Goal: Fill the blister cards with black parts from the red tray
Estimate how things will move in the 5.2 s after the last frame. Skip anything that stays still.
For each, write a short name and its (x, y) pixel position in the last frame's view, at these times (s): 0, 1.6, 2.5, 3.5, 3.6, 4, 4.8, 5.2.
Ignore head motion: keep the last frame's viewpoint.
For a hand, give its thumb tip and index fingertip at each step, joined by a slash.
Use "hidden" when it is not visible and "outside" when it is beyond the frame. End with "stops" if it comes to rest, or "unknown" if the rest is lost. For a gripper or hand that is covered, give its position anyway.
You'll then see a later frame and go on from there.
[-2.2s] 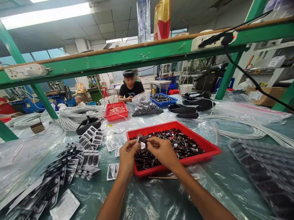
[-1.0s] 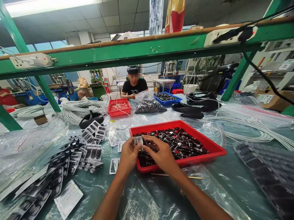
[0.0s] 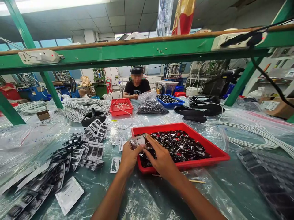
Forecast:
wooden stick: (184, 179) hidden (128, 177) (139, 185) (134, 184) (128, 179) (128, 184) (123, 188)
blister card: (138, 142) (123, 148) stops
blister card: (92, 163) outside (131, 213) (124, 219) (123, 219) (124, 219) outside (128, 213)
left hand: (145, 144)/(142, 139) outside/(104, 201) outside/(131, 193) outside/(123, 200) outside/(124, 203) outside/(123, 204) outside/(120, 210) outside/(118, 198)

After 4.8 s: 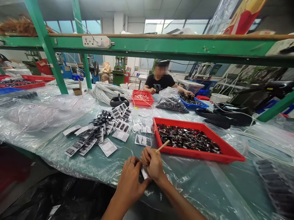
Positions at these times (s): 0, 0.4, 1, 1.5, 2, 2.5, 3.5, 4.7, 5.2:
wooden stick: (160, 149) (154, 151) (173, 160) (189, 163) stops
blister card: (146, 173) (152, 169) (145, 163) (163, 127) (166, 127) (166, 128) (160, 130) (159, 130) (148, 127)
left hand: (148, 178)/(145, 166) (145, 177)/(143, 160) (143, 173)/(141, 155) (172, 128)/(166, 125) (177, 123)/(172, 125) (173, 125)/(169, 126) (175, 126)/(171, 124) (171, 128)/(166, 127) (131, 135)/(134, 128)
right hand: (145, 145)/(151, 161) (140, 147)/(146, 163) (176, 161)/(170, 165) (177, 134)/(170, 126) (173, 127)/(172, 123) (186, 126)/(183, 127) (168, 134)/(170, 123) (170, 132)/(166, 128) unknown

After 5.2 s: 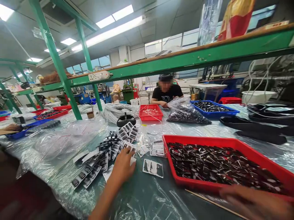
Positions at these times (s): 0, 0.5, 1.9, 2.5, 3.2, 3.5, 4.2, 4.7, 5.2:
wooden stick: (218, 205) (240, 211) (190, 192) (171, 183) (159, 181) (170, 205) outside stops
blister card: (129, 161) (158, 216) (169, 215) (161, 219) (154, 219) (155, 217) (181, 151) (185, 153) (179, 154)
left hand: (135, 161)/(138, 152) outside/(162, 203) outside/(166, 205) outside/(159, 206) outside/(150, 211) outside/(153, 210) (183, 152)/(180, 148) (187, 151)/(184, 149) (188, 152)/(185, 150)

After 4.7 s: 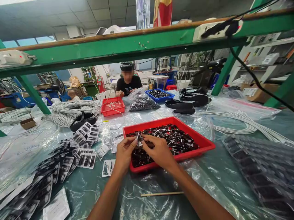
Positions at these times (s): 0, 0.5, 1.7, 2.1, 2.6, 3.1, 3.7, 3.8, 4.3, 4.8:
wooden stick: (165, 194) (165, 194) (165, 194) (165, 194) (165, 194) (171, 200) (127, 175) (126, 175) (137, 191) (111, 185)
blister card: (139, 140) (134, 143) (130, 143) (128, 141) (116, 143) (116, 143) (116, 143) (116, 143) hidden hidden
blister card: (86, 160) (86, 160) (86, 160) (86, 160) (87, 157) (116, 212) (127, 207) (127, 208) (128, 207) (119, 219)
left hand: (137, 140)/(136, 138) (137, 141)/(137, 139) (135, 143)/(131, 138) (130, 142)/(126, 135) (86, 165)/(97, 154) outside/(130, 211) outside/(125, 197) outside/(124, 196) outside/(122, 198) outside/(115, 207)
right hand: (144, 140)/(140, 141) (140, 145)/(135, 134) (135, 152)/(135, 135) (144, 139)/(141, 136) (152, 139)/(148, 138) (185, 196)/(182, 202) (112, 174)/(126, 195) (110, 175)/(123, 195) (118, 191)/(136, 215) (96, 188)/(111, 207)

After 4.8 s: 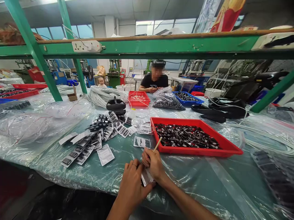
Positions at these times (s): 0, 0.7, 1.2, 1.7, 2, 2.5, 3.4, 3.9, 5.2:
wooden stick: (156, 147) (157, 151) (155, 149) (185, 165) (188, 163) stops
blister card: (147, 177) (144, 176) (142, 176) (145, 162) (159, 132) (162, 127) (160, 128) (162, 130) (150, 129)
left hand: (151, 182)/(146, 167) (147, 176)/(144, 166) (147, 177)/(145, 168) (147, 169)/(139, 148) (164, 134)/(157, 128) (166, 126)/(162, 122) (161, 126)/(158, 124) (169, 129)/(166, 126) (155, 126)/(150, 120)
right hand: (144, 146)/(151, 162) (141, 149)/(148, 165) (140, 152)/(147, 167) (181, 163)/(179, 165) (172, 142)/(166, 133) (169, 133)/(164, 124) (176, 128)/(175, 121) (168, 133)/(167, 124) (176, 129)/(173, 125)

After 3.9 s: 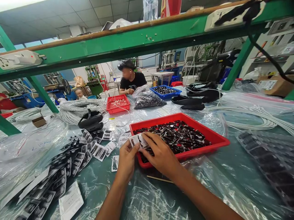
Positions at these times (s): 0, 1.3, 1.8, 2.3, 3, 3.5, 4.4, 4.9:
wooden stick: (170, 182) (170, 182) (170, 182) (176, 193) (123, 164) (133, 178) (125, 186) (127, 187)
blister card: (139, 141) (130, 140) (123, 139) (123, 139) (123, 139) (123, 139) hidden hidden
blister card: (99, 152) (99, 152) (99, 151) (128, 206) (132, 202) (131, 203) (127, 210) (125, 214)
left hand: (142, 142)/(140, 137) (129, 139)/(123, 132) (97, 160)/(106, 149) outside/(112, 192) (134, 213)/(128, 192) (135, 213)/(128, 196) (130, 216)/(123, 202) outside/(117, 203)
right hand: (143, 146)/(139, 134) (152, 137)/(149, 132) (160, 135)/(154, 133) (177, 189)/(173, 194) (113, 168)/(126, 185) (116, 184)/(133, 200) (106, 188)/(122, 207) (105, 189)/(124, 208)

